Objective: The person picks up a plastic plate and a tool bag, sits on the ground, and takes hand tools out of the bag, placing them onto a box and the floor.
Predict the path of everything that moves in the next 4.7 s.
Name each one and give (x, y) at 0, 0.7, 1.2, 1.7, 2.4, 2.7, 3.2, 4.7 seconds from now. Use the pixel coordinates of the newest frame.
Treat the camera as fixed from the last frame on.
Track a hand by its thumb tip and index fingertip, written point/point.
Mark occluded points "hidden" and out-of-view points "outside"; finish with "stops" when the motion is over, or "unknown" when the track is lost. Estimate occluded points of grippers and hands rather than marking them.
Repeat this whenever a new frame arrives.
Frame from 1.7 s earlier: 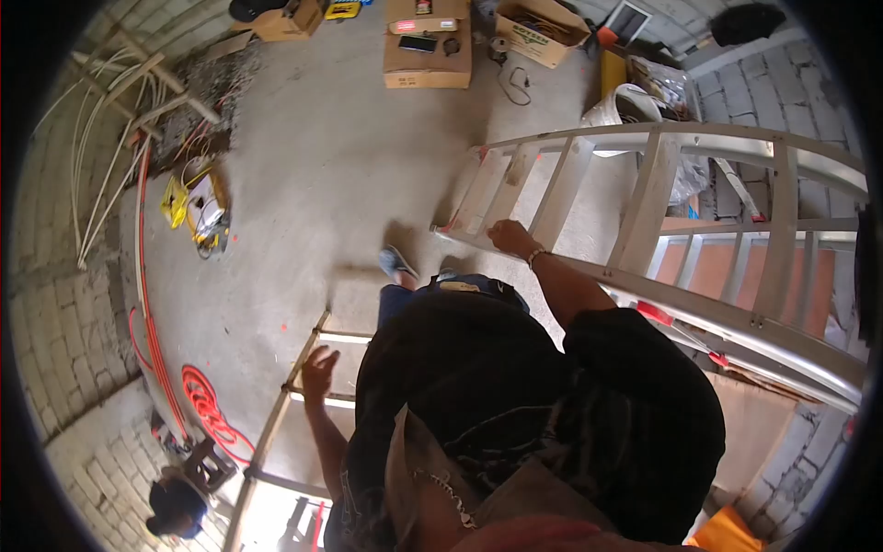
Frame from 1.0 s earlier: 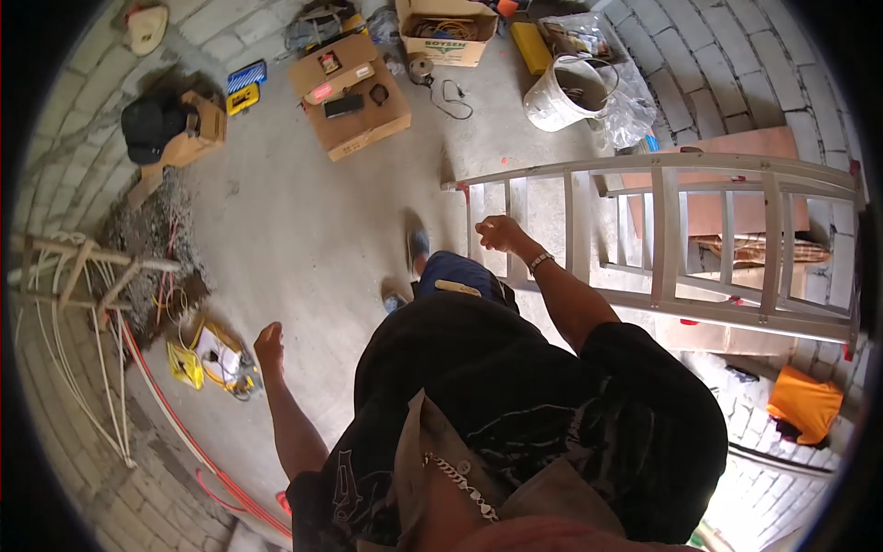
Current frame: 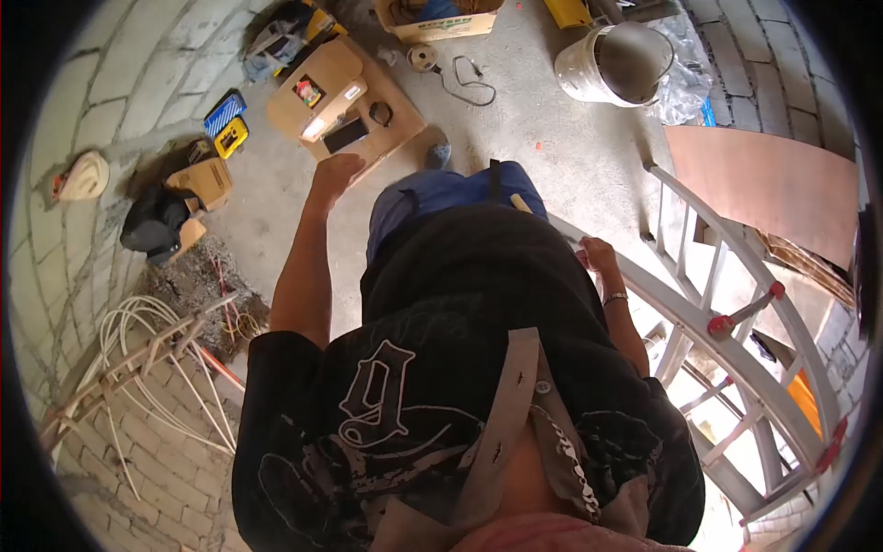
left hand: (362, 168)/(359, 165) (491, 26)/(483, 28) outside outside outside outside outside outside
right hand: (583, 238)/(579, 246) (672, 97)/(668, 103) (684, 93)/(677, 100) (623, 18)/(619, 25) outside outside outside outside

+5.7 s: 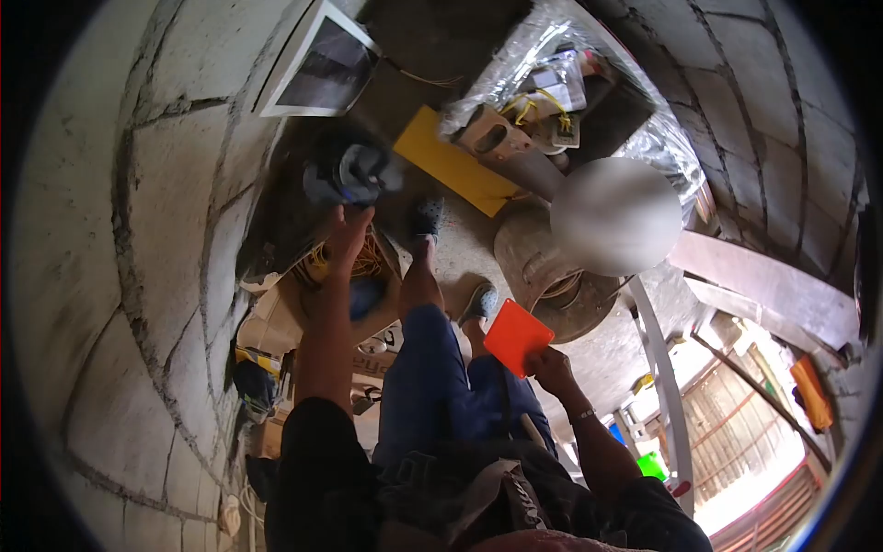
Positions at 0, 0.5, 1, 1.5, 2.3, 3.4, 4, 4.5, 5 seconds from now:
orange square plastic plate: (517, 338) (540, 380) (577, 402) (585, 419) (552, 460) (494, 498) (437, 523) (433, 531) (424, 527)
left hand: (368, 208)/(343, 201) (417, 383)/(427, 383) (450, 419)/(423, 401) (493, 446)/(468, 429) (557, 482)/(537, 460) (514, 509)/(482, 494) (457, 527)/(431, 524) (448, 528)/(433, 528) (427, 531)/(428, 525)
right hand: (532, 354)/(533, 360) (553, 395)/(551, 397) (583, 415)/(579, 414) (589, 432)/(584, 429) (564, 458)/(562, 451) (499, 497)/(505, 492) (436, 524)/(441, 519) (431, 538)/(436, 532) (407, 512)/(404, 510)

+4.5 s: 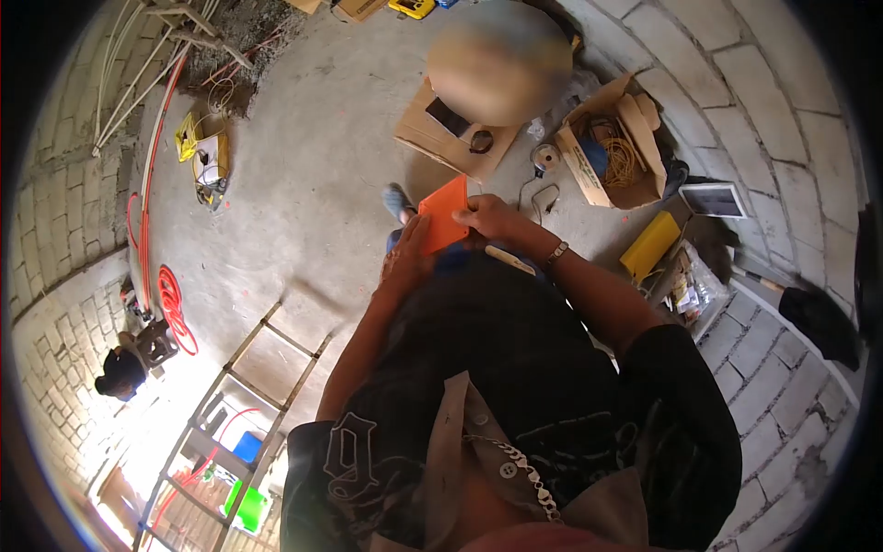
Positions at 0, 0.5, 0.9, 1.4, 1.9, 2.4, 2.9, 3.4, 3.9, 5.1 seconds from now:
orange square plastic plate: (443, 215) (267, 191) (231, 150) (287, 20) (399, 32) (337, 36) (343, 31) (395, 33) (438, 27) (450, 52)
gray-green canvas tool bag: (566, 44) (566, 44) (566, 44) (566, 44) (566, 44) (566, 44) (566, 44) (566, 44) (566, 44) outside
beige and dark navy cloth pouch: hidden hidden hidden hidden hidden hidden (532, 31) (500, 17) (481, 55) (481, 65)
left hand: (440, 248)/(427, 214) (257, 198)/(266, 202) (222, 160)/(231, 165) (271, 17)/(276, 27) outside (507, 0)/outside (526, 17)/(520, 23) outside/(499, 6) (463, 13)/(457, 18) outside
right hand: (455, 212)/(457, 223) (388, 159)/(396, 154) (382, 121)/(390, 137) outside/(322, 11) (446, 20)/(433, 25) (378, 41)/(362, 45) (379, 43)/(362, 44) (434, 39)/(425, 43) (474, 26)/(470, 32) (471, 53)/(462, 50)

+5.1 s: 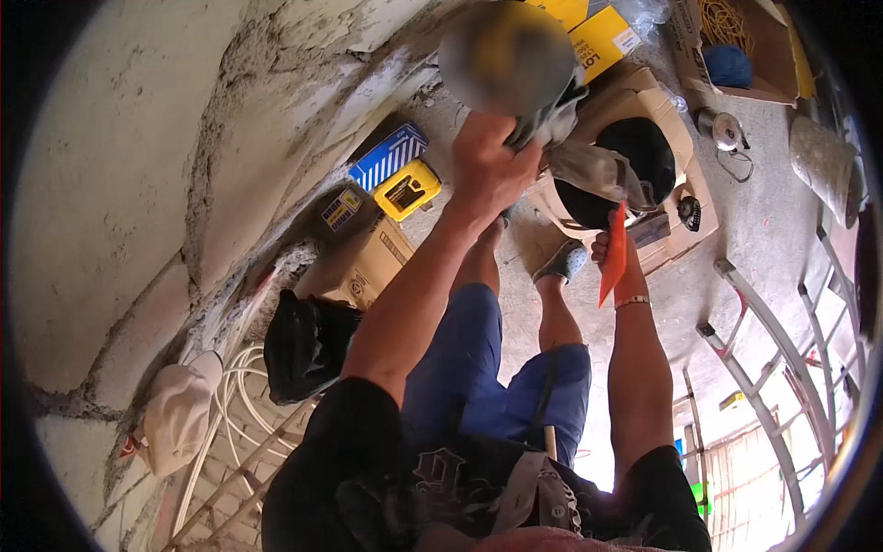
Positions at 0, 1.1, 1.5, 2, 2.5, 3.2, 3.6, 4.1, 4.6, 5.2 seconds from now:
orange square plastic plate: (614, 253) (654, 413) (664, 463) (593, 513) (566, 522) (560, 496) (533, 455) (490, 359) (512, 367) (530, 379)
gray-green canvas tool bag: (546, 116) (432, 413) (426, 444) (399, 430) (402, 439) (449, 436) (446, 346) (455, 286) (516, 300) (547, 315)
left hand: (531, 140)/(514, 138) (425, 448)/(410, 450) (427, 469)/(412, 466) (404, 456)/(393, 446) (398, 459)/(386, 448) (430, 450)/(419, 445) (431, 383)/(423, 378) (463, 347)/(462, 338) (508, 246)/(502, 242) (537, 183)/(536, 170)
right hand: (619, 210)/(613, 226) (650, 373)/(646, 370) (674, 440)/(671, 436) (596, 497)/(601, 489) (582, 514)/(579, 506) (576, 481)/(573, 479) (536, 417)/(537, 413) (467, 317)/(471, 329) (518, 326)/(517, 343) (545, 343)/(543, 353)

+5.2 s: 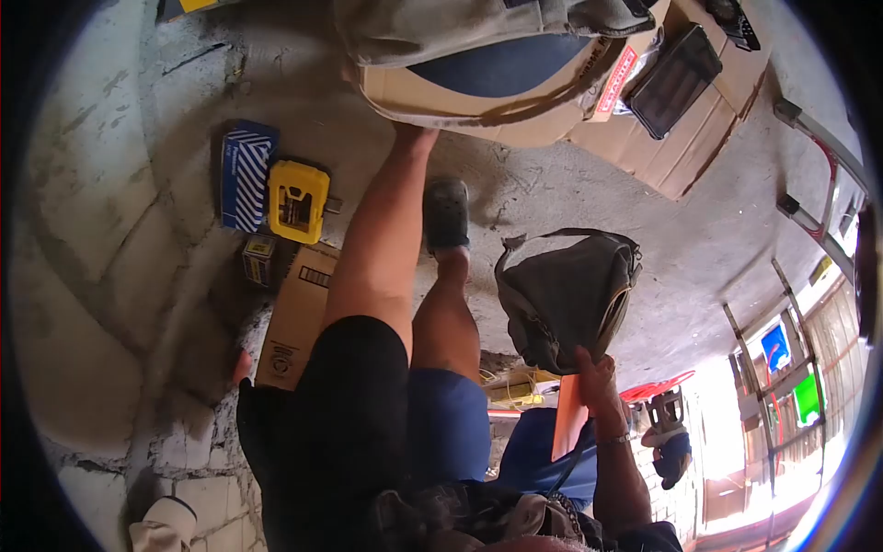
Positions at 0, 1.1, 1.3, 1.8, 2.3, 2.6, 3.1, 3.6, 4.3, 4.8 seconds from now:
orange square plastic plate: (568, 414) (607, 528) (631, 541) (652, 531) (701, 539) (731, 536) (766, 499) (808, 467) hidden hidden
gray-green canvas tool bag: (568, 297) (644, 461) (679, 497) (698, 501) (733, 519) (761, 514) (787, 482) hidden hidden hidden
left hand: (447, 87)/(432, 68) (344, 459)/(351, 453) (427, 526)/(425, 514) outside/(630, 544) (739, 489)/(743, 479) unknown
right hand: (578, 349)/(583, 356) (628, 505)/(627, 492) (663, 524)/(644, 518) (685, 516)/(669, 513) (724, 528)/(713, 527) (750, 523)/(741, 525) (784, 487)/(777, 487) unknown

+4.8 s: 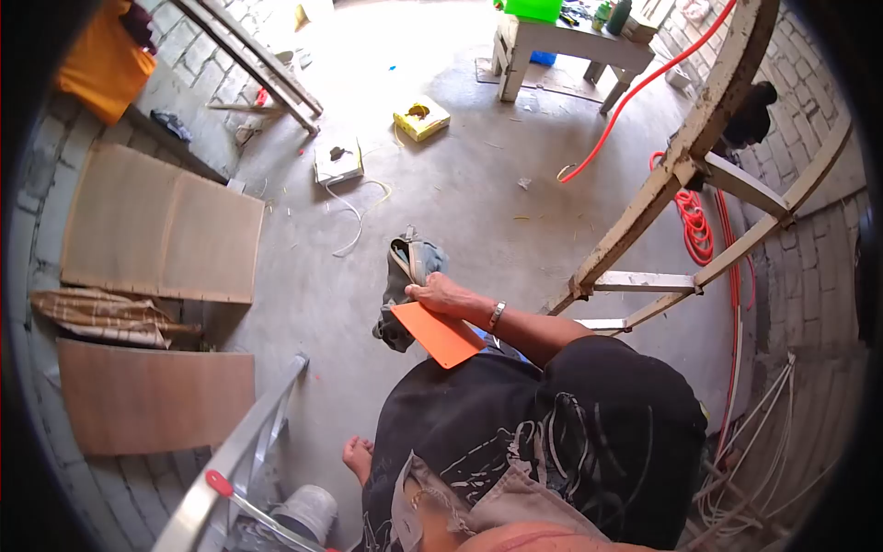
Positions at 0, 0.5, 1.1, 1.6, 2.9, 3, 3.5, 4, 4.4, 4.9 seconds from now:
orange square plastic plate: (437, 334) (444, 242) (463, 207) (466, 207) (451, 188) (455, 176) (459, 116) (443, 96) (432, 96) (477, 104)
gray-green canvas tool bag: (407, 286) (432, 199) (445, 172) (482, 157) (455, 153) (458, 143) (449, 97) (444, 79) (431, 77) (429, 85)
left hand: (358, 442)/(356, 435) (290, 335)/(293, 334) (303, 217)/(308, 215) (352, 173)/(357, 175) (390, 203)/(379, 209) (401, 195)/(391, 201) (422, 141)/(410, 148) (416, 113)/(418, 118) (408, 106)/(412, 108) (374, 139)/(378, 139)
right hand: (407, 289)/(429, 304) (436, 193)/(452, 215) (475, 171)/(466, 187) (490, 170)/(487, 190) (462, 163)/(462, 176) (463, 152)/(463, 166) (459, 103)/(465, 112) (441, 82)/(448, 91) (431, 80)/(436, 88) (468, 96)/(472, 103)

